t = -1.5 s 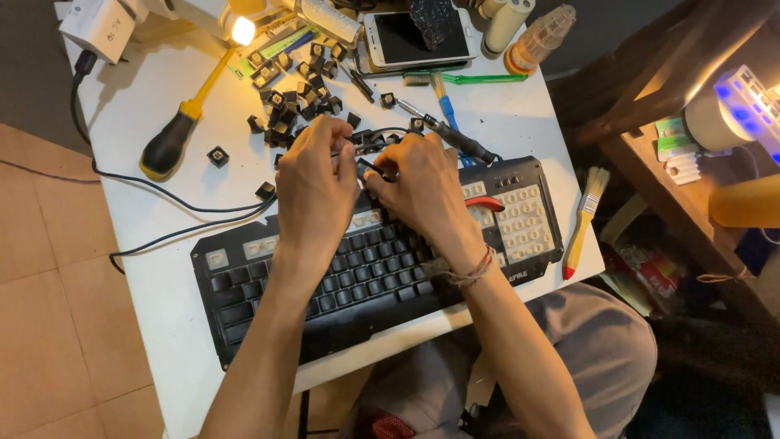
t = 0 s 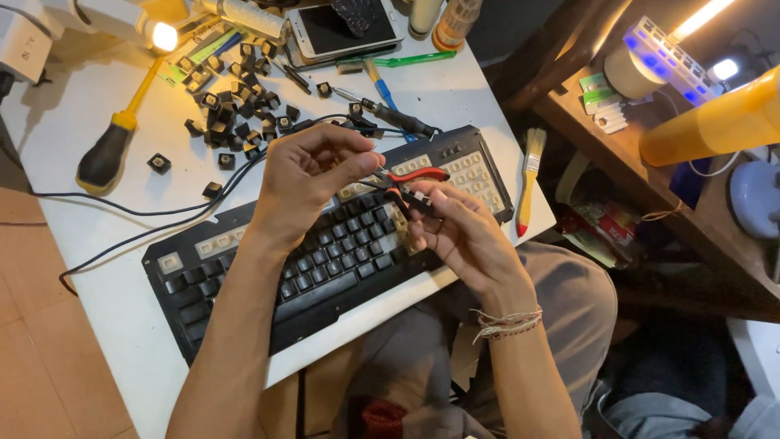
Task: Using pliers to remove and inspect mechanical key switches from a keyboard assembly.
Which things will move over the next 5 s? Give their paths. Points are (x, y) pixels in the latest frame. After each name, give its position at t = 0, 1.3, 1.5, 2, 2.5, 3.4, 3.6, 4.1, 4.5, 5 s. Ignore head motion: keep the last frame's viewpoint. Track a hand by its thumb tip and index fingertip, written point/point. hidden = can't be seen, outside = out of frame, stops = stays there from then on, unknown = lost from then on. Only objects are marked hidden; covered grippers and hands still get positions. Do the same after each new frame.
black keycap: (420, 202) (433, 220) (427, 222) (424, 226) (413, 224) (426, 210) (428, 209) (425, 212) (455, 206) (435, 216)
red and black handled pliers: (400, 184) (400, 184) (400, 184) (400, 184) (400, 184) (400, 184) (400, 184) (400, 184) (400, 184) (404, 165)
left hand: (383, 157)/(376, 143) (401, 179)/(396, 166) (401, 178)/(397, 165) (402, 179)/(397, 165) (403, 180)/(397, 166) (413, 208)/(414, 192) (416, 211)/(419, 194) (410, 203)/(416, 184) (398, 184)/(399, 169) (386, 179)/(390, 169)
right hand: (437, 194)/(414, 188) (438, 230)/(411, 190) (429, 233)/(419, 207) (444, 217)/(406, 203) (423, 237)/(422, 210) (440, 220)/(444, 220) (443, 218)/(445, 229) (442, 221)/(441, 218) (468, 212)/(466, 212) (447, 212)/(445, 222)

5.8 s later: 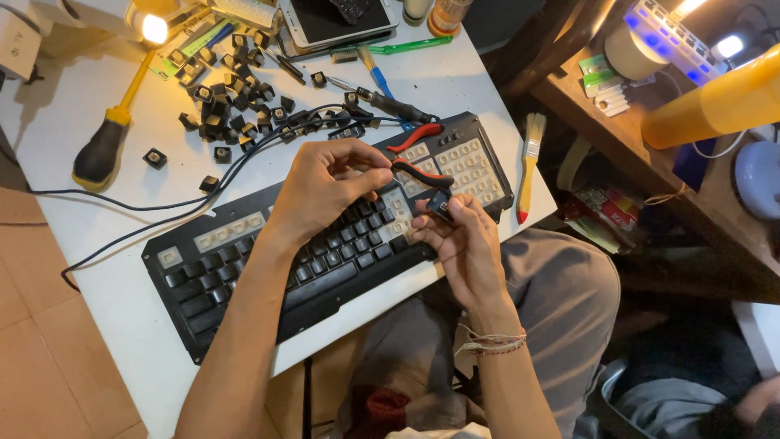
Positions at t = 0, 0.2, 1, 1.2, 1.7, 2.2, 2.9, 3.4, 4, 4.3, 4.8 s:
black keycap: (441, 205) (438, 204) (416, 211) (423, 207) (434, 208) (435, 203) (428, 207) (435, 213) (436, 211) (432, 202) (443, 200)
left hand: (382, 174)/(390, 162) (386, 180)/(395, 165) (409, 205)/(416, 197) (404, 197)/(412, 191) (393, 189)/(402, 193) (395, 192)/(404, 194) (403, 189)/(424, 177) (421, 210)/(425, 197) (421, 210)/(426, 194) (414, 192)/(416, 178) (403, 188)/(407, 180)
right hand: (456, 201)/(448, 208) (458, 201)/(441, 207) (414, 229)/(425, 204) (423, 228)/(437, 192) (424, 227)/(441, 187) (438, 219)/(442, 183) (445, 215)/(435, 191) (456, 218)/(438, 198) (459, 211)/(438, 196) (456, 201)/(445, 192) (453, 206)/(451, 187)

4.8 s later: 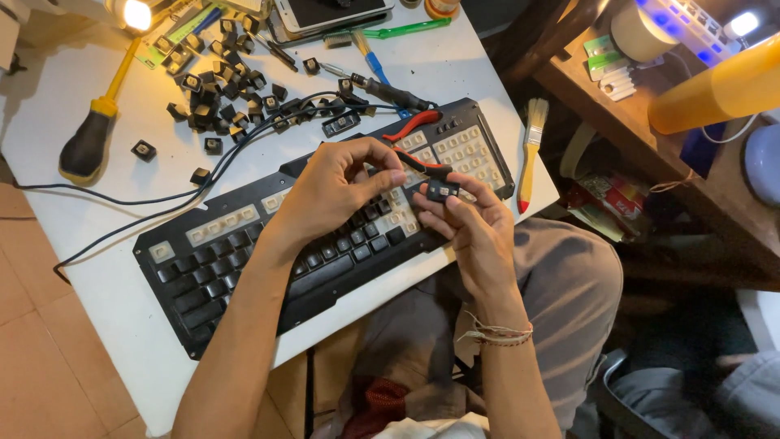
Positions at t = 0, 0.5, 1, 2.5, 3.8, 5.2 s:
black keycap: (440, 190) (439, 190) (432, 192) (417, 194) (426, 204) (428, 191)
left hand: (397, 178)/(401, 170) (388, 162)/(388, 155) (405, 179)/(408, 169) (383, 158)/(392, 156) (420, 186)/(427, 185) (393, 184)/(412, 181)
right hand: (451, 196)/(448, 177) (447, 205)/(449, 177) (438, 207)/(444, 178) (415, 211)/(430, 187) (447, 195)/(431, 193) (432, 205)/(443, 184)

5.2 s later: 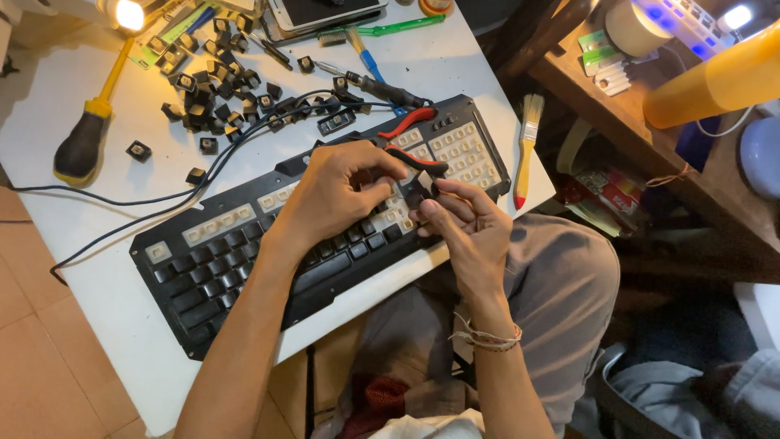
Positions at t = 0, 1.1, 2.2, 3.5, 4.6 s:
black keycap: (422, 188) (412, 194) (417, 190) (410, 201) (412, 186)
left hand: (387, 181)/(405, 177) (394, 183)/(402, 177) (399, 159)/(398, 164) (403, 193)/(402, 198) (413, 207)/(418, 165)
right hand: (426, 201)/(437, 181) (413, 210)/(426, 190) (435, 199)/(418, 193) (421, 203)/(423, 194) (425, 184)/(423, 195)

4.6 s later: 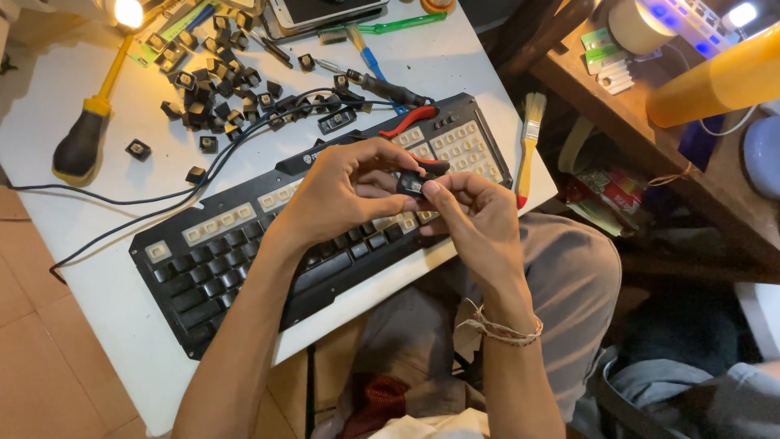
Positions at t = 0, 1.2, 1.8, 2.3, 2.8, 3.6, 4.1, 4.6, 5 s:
left hand: (413, 205)/(418, 163) (402, 180)/(415, 165) (400, 178)/(408, 161) (403, 179)/(410, 164) (400, 180)/(408, 167) (401, 180)/(410, 167) (402, 182)/(412, 166) stops
right hand: (426, 182)/(423, 193) (425, 184)/(425, 193) (427, 194)/(436, 178) (422, 191)/(414, 183) (417, 197)/(407, 191) (423, 189)/(406, 198) (422, 203)/(411, 198) (414, 199)/(410, 192) (414, 200)/(409, 193)

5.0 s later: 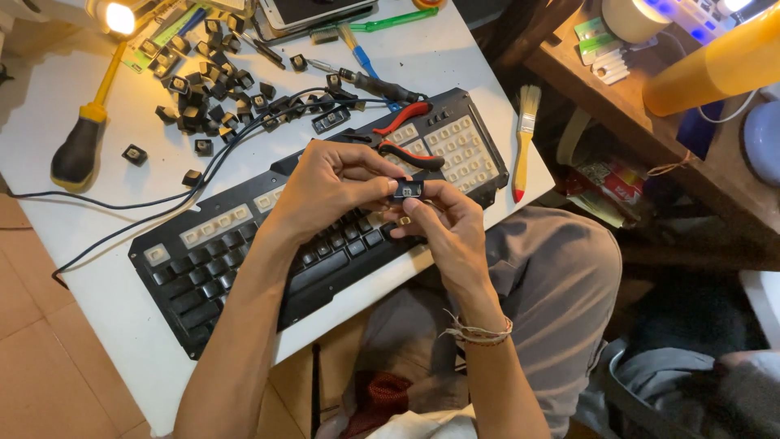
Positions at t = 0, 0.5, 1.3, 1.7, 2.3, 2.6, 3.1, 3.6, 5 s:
black keycap: (408, 189) (412, 189) (411, 191) (414, 189) (414, 189) (414, 188) (415, 189) (416, 188) (470, 258)
left hand: (393, 185)/(401, 170) (393, 180)/(406, 168) (398, 182)/(406, 170) (400, 182)/(408, 167) (400, 181)/(409, 166) (399, 179)/(407, 164) (403, 184)/(409, 168) (401, 184)/(407, 168) (456, 283)/(465, 232)
right hand: (405, 199)/(401, 192) (408, 197)/(404, 190) (424, 196)/(407, 189) (422, 197)/(408, 190) (419, 197)/(409, 189) (419, 195)/(408, 187) (422, 198)/(410, 195) (427, 196)/(409, 188) (473, 280)/(489, 245)

